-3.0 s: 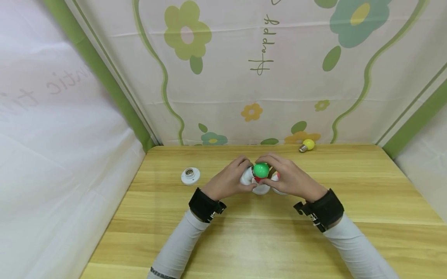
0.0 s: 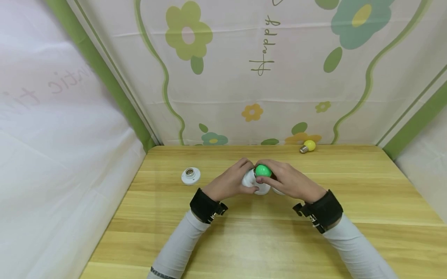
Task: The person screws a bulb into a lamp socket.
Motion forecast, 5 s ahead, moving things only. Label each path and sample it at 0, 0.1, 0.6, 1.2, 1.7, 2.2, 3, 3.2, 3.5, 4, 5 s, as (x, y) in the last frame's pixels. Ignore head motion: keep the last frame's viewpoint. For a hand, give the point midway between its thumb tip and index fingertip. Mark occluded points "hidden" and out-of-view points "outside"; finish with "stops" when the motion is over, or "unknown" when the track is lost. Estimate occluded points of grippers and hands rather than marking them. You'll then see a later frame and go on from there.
green light bulb: (263, 171) (263, 171) (264, 170) (264, 170) (263, 168) (262, 167) (258, 169) (258, 169) (256, 170) (245, 167) (237, 173)
white lamp socket: (249, 178) (249, 179) (251, 179) (252, 178) (250, 176) (249, 173) (251, 177) (251, 178) (249, 179) (244, 178) (238, 185)
left hand: (257, 183) (257, 183) (258, 182) (258, 180) (259, 179) (258, 172) (260, 173) (260, 172) (258, 173) (247, 169) (239, 175)

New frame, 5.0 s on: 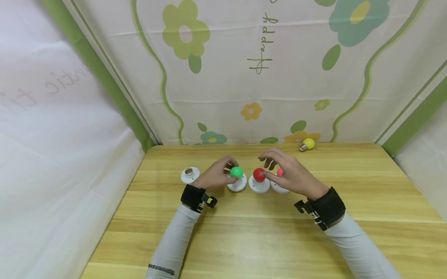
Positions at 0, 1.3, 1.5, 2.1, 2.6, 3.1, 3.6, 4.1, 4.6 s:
left hand: (238, 174) (238, 174) (237, 173) (235, 167) (222, 162) (211, 163) (201, 168) (195, 172) (193, 173)
right hand: (262, 168) (261, 170) (263, 171) (265, 168) (276, 162) (286, 159) (293, 157) (300, 152) (306, 150)

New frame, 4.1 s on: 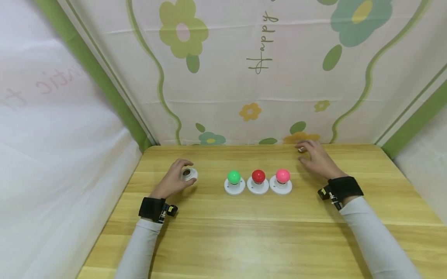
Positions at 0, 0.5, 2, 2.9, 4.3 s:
right hand: (300, 154) (305, 151) (311, 149) (309, 149) (300, 152)

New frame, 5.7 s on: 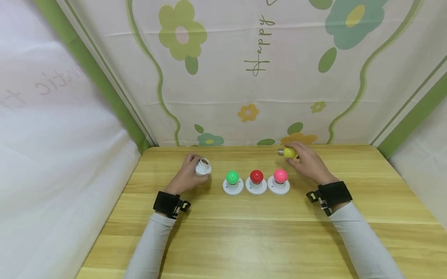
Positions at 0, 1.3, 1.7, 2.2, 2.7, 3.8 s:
white lamp socket: (203, 167) (217, 160) (221, 157) (226, 157) (229, 157) (235, 159)
yellow light bulb: (288, 153) (280, 153) (278, 154) (275, 154) (271, 154) (265, 153)
left hand: (206, 168) (220, 162) (226, 159) (230, 159) (233, 160) (241, 161)
right hand: (288, 153) (278, 154) (276, 155) (273, 156) (269, 157) (262, 155)

